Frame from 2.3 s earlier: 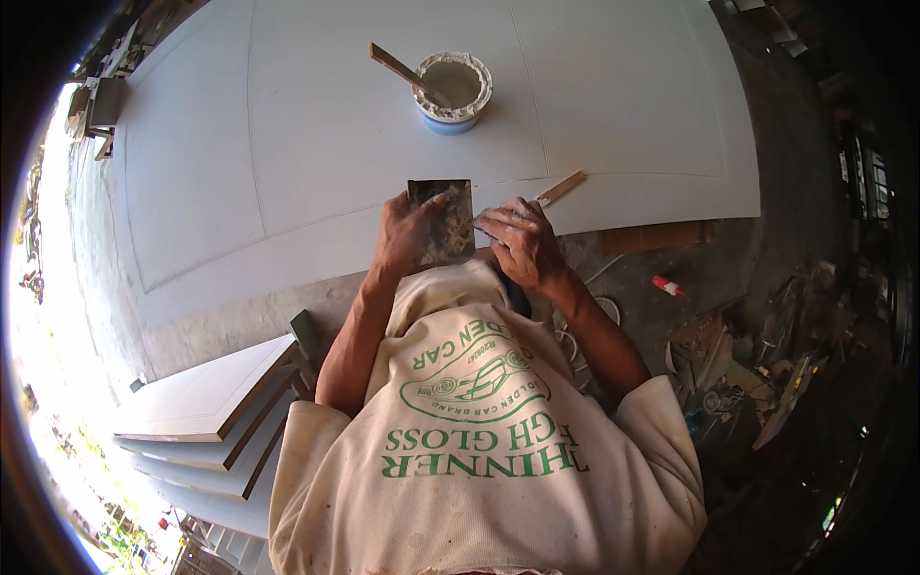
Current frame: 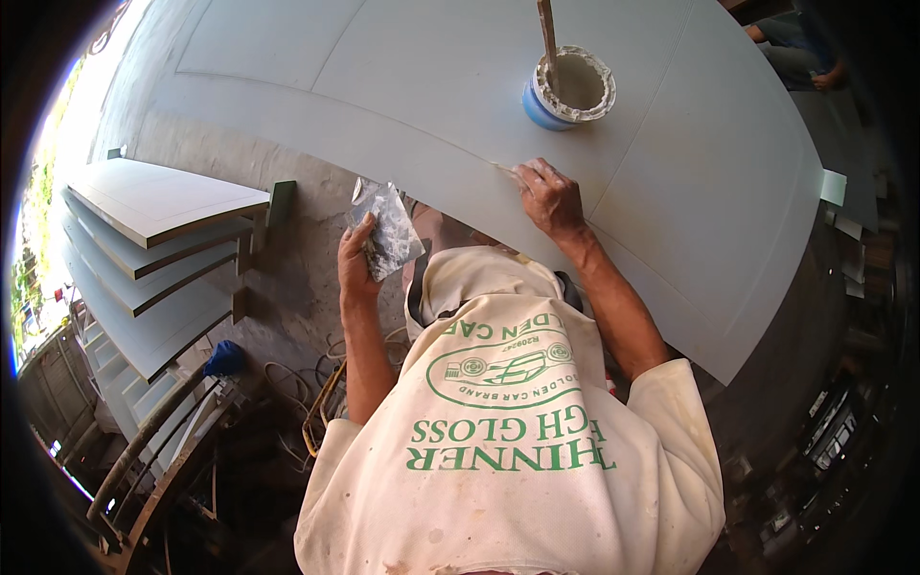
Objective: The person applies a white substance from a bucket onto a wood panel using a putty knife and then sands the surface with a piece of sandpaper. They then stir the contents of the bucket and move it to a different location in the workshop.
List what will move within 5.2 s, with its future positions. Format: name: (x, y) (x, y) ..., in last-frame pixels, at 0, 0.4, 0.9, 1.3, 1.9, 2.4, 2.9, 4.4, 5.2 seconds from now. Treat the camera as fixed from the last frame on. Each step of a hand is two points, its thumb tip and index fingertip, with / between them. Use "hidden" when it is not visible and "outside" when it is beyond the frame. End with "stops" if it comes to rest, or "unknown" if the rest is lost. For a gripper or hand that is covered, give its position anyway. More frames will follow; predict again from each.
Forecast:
wide metal scraper blade: (385, 231) (390, 222) (399, 228) (398, 229) (435, 232) (405, 234) stops
narrow metal putty scraper: (365, 190) (368, 176) (379, 177) (382, 173) (426, 170) (385, 186) (387, 179) (377, 193) (384, 184)
short flat wooden stick: (506, 170) (515, 180) (588, 235) (634, 272) (591, 246) (511, 174) (556, 206) (490, 140) (603, 231)
left hand: (367, 218)/(378, 210) (372, 206)/(386, 196) (380, 208)/(395, 197) (381, 207)/(396, 198) (423, 207)/(436, 203) (390, 216)/(403, 207) (391, 211)/(403, 203) (383, 218)/(393, 212) (387, 211)/(399, 205)
right hand: (522, 179)/(520, 169) (533, 193)/(531, 183) (599, 245)/(598, 233) (647, 284)/(649, 274) (602, 253)/(602, 240) (528, 181)/(524, 175) (576, 219)/(569, 205) (508, 153)/(502, 141) (622, 245)/(618, 232)

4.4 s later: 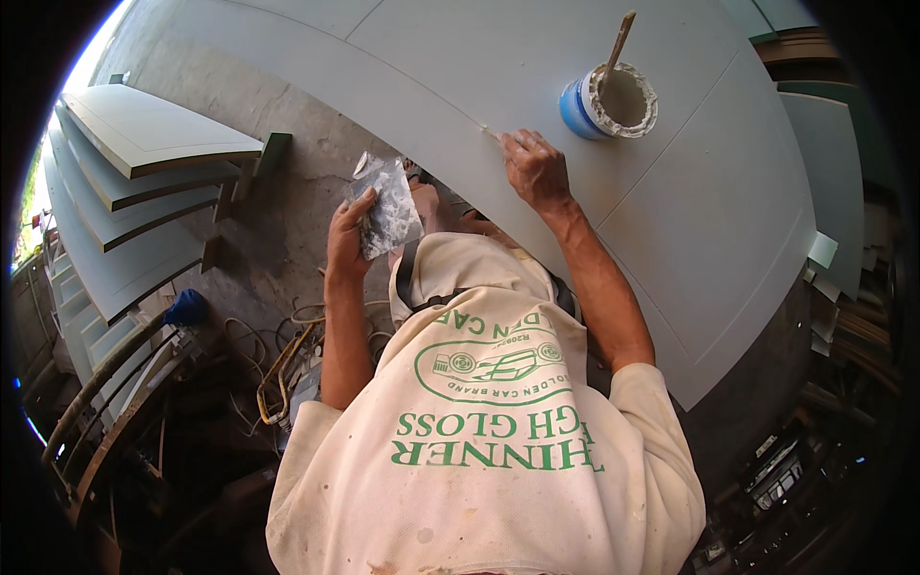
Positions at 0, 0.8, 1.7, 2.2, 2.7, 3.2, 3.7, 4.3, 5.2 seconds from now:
wide metal scraper blade: (385, 210) (387, 208) (356, 222) (348, 201) (350, 202) (366, 208) (389, 211) (476, 226) (533, 210)
narrow metal putty scraper: (368, 165) (377, 158) (333, 190) (325, 169) (330, 165) (350, 164) (382, 157) (493, 159) (522, 146)
short flat wooden stick: (494, 134) (587, 243) (414, 51) (401, 51) (441, 88) (518, 164) (594, 255) (641, 306) (538, 250)
left hand: (369, 192)/(380, 188) (375, 186)/(388, 182) (341, 210)/(347, 202) (330, 193)/(335, 185) (334, 190)/(342, 183) (350, 191)/(360, 185) (373, 189)/(388, 184) (481, 197)/(490, 196) (531, 186)/(530, 185)
right hand: (509, 150)/(506, 137) (604, 263)/(602, 250) (426, 56)/(425, 48) (411, 59)/(410, 49) (456, 95)/(452, 86) (538, 181)/(531, 168) (614, 275)/(611, 263) (651, 327)/(658, 319) (548, 273)/(540, 270)

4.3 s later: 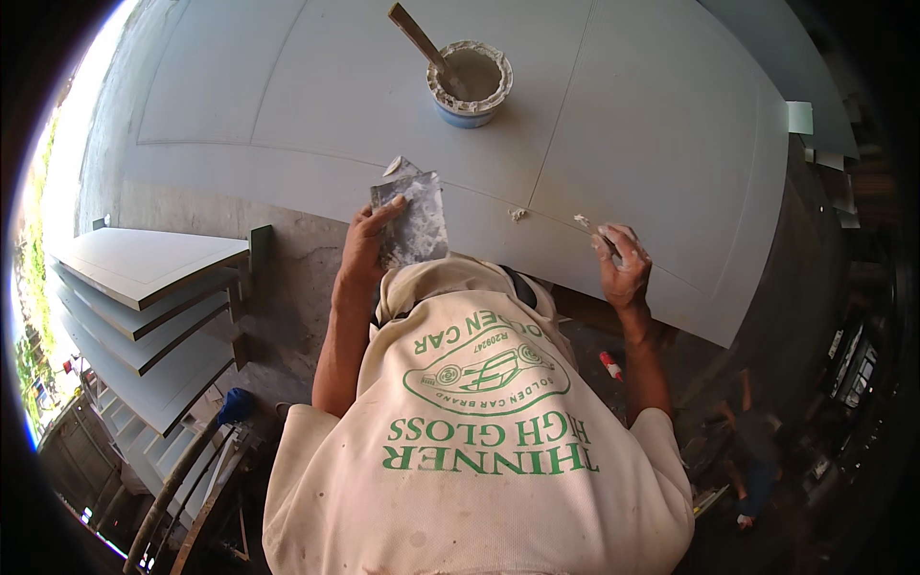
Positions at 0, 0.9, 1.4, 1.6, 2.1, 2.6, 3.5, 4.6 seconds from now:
wide metal scraper blade: (410, 220) (447, 190) (448, 207) (482, 238) (405, 203) (330, 192) (287, 168) (274, 186)
narrow metal putty scraper: (400, 168) (416, 149) (442, 156) (499, 184) (553, 208) (493, 219) (393, 208) (358, 210)
short flat wooden stick: (594, 230) (482, 222) (565, 251) (578, 259) stops
left hand: (402, 198)/(411, 195) (435, 173)/(438, 173) (444, 185)/(449, 184) (482, 214)/(492, 211) (400, 184)/(414, 177) (326, 173)/(341, 169) (276, 151)/(288, 147) (265, 171)/(277, 166)
right hand: (600, 239)/(602, 229) (486, 233)/(482, 235) (568, 246)/(570, 231) (528, 219)/(515, 205) (554, 219)/(562, 208) (494, 227)/(500, 217) (388, 215)/(393, 207) (353, 229)/(361, 222)

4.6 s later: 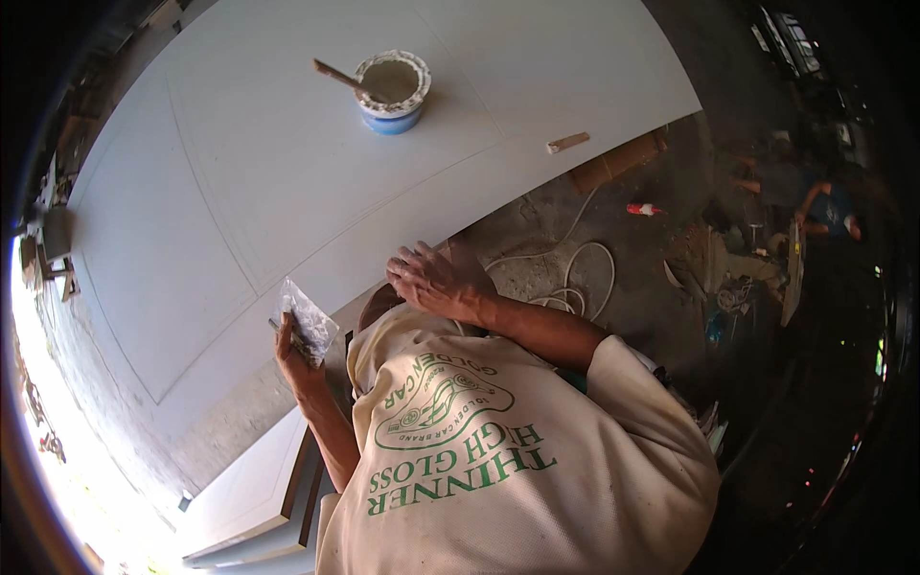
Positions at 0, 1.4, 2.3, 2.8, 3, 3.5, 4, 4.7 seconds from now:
long wooden stirring stick: (344, 78) (344, 78) (344, 78) (344, 78) (344, 78) (344, 78) (344, 78) (313, 82)
wide metal scraper blade: (306, 321) (451, 169) (398, 167) (377, 147) (369, 146) (387, 202) (428, 198) (344, 207)
narrow metal putty scraper: (394, 267) (517, 165) (405, 67) (452, 121) (444, 100) (441, 116) (534, 137) (547, 147)
short flat wooden stick: (568, 142) (568, 142) (568, 142) (568, 142) (568, 142) (568, 142) (568, 142) (551, 158)
left hand: (286, 317)/(291, 304) (426, 156)/(428, 146) (380, 153)/(376, 146) (355, 141)/(353, 132) (333, 148)/(349, 137) (343, 197)/(351, 183) (390, 190)/(402, 182) (361, 124)/(280, 91)
right hand: (406, 283)/(405, 273) (527, 179)/(508, 155) (406, 64)/(398, 64) (464, 129)/(446, 118) (464, 106)/(446, 114) (446, 126)/(435, 113) (525, 148)/(525, 128) (557, 166)/(558, 155)

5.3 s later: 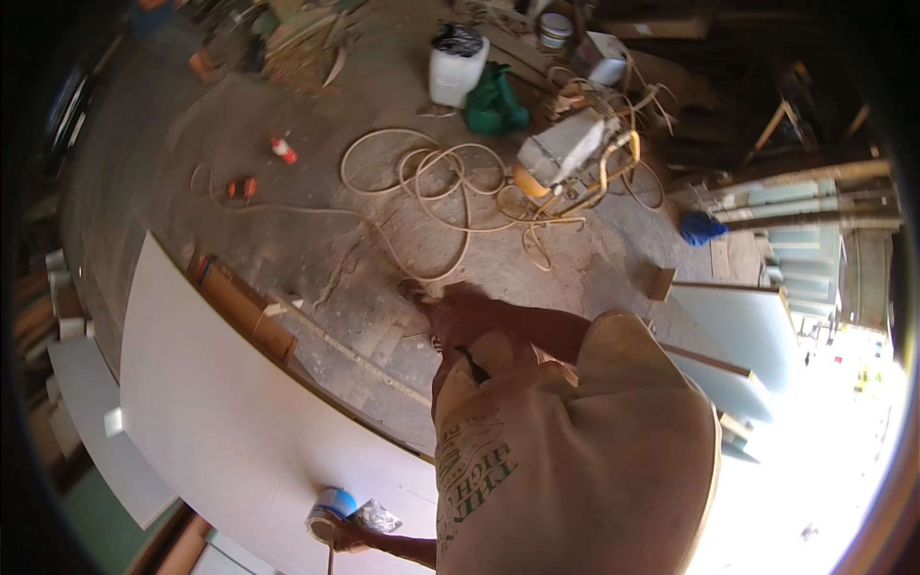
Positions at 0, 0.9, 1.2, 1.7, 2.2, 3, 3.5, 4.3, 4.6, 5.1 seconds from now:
blue putty can with crusted rim: (331, 515) (600, 204) (694, 184) (674, 167) (618, 163) (607, 161) stops
long wooden stirring stick: (331, 558) (577, 181) (678, 155) (663, 156) (606, 161) (604, 151) stops
wide metal scraper blade: (377, 517) (607, 272) (685, 222) (678, 199) (628, 184) (626, 173) (624, 165) (630, 172) stops
narrow metal putty scraper: (485, 347) (659, 286) (696, 281) (700, 224) (618, 159) (610, 157) stops
round can lid: hidden (573, 118) (573, 118) (573, 118) (573, 118) (566, 119) (621, 127) (618, 147) stops
blue putty can with smooth white rim: hidden hidden hidden (576, 120) (576, 120) (576, 120) (576, 120) (565, 121) (577, 121) (605, 119)
left hand: (319, 502)/(306, 522) (610, 223)/(577, 184) (691, 206)/(683, 168) (678, 186)/(658, 161) (626, 175)/(605, 161) (608, 177)/(592, 162) (621, 149)/(604, 130) (625, 156)/(603, 138) (622, 164)/(598, 150) (624, 160)/(600, 146)
right hand: (448, 310)/(445, 301) (651, 291)/(650, 294) (688, 281)/(683, 290) (697, 229)/(697, 233) (621, 166)/(618, 165) (565, 129)/(555, 110) (630, 132)/(606, 117) (570, 132)/(564, 108) (578, 131)/(576, 106) (610, 130)/(604, 106)

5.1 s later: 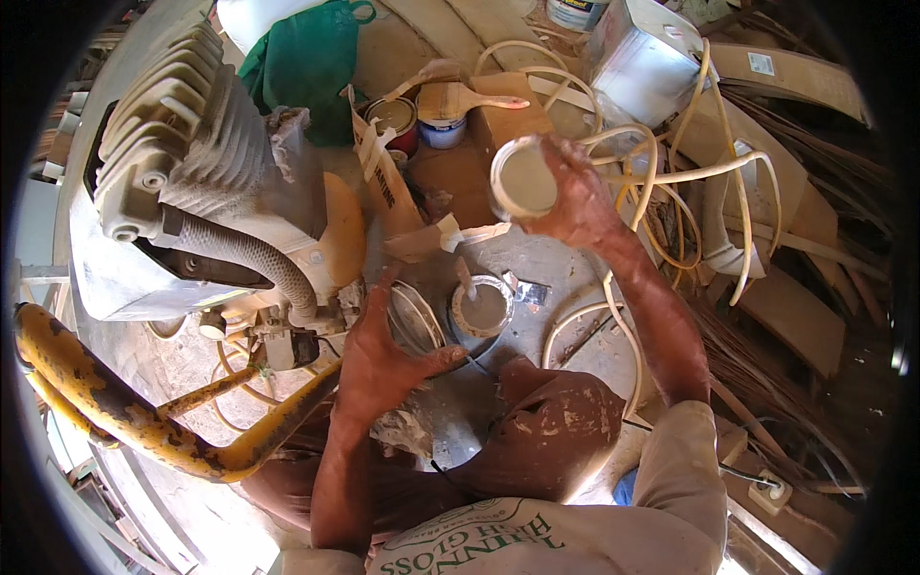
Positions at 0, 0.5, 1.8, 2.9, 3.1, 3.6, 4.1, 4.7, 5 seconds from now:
wide metal scraper blade: (405, 424) (403, 412) (408, 408) (404, 408) (403, 407) (401, 401) (430, 309) (426, 285) (404, 416)
round can lid: (414, 321) (405, 312) (402, 302) (398, 302) (397, 302) (394, 300) (425, 186) (477, 129) (445, 160)
blue putty can with smooth white rim: (526, 181) (539, 255) (572, 269) (544, 294) (558, 281) (492, 151) (455, 162) stops
left hand: (460, 355)/(396, 266) (452, 341)/(382, 260) (451, 330)/(376, 251) (446, 330)/(376, 255) (444, 326)/(373, 252) (446, 323)/(367, 248) (480, 215)/(400, 159) (456, 165)/(429, 161) (448, 323)/(438, 315)
right hand: (528, 223)/(546, 137) (552, 291)/(542, 205) (543, 327)/(527, 298) (572, 326)/(538, 250) (585, 316)/(558, 230) (507, 182)/(507, 96) (456, 179)/(458, 121) (464, 175)/(456, 103) (438, 184)/(438, 133)

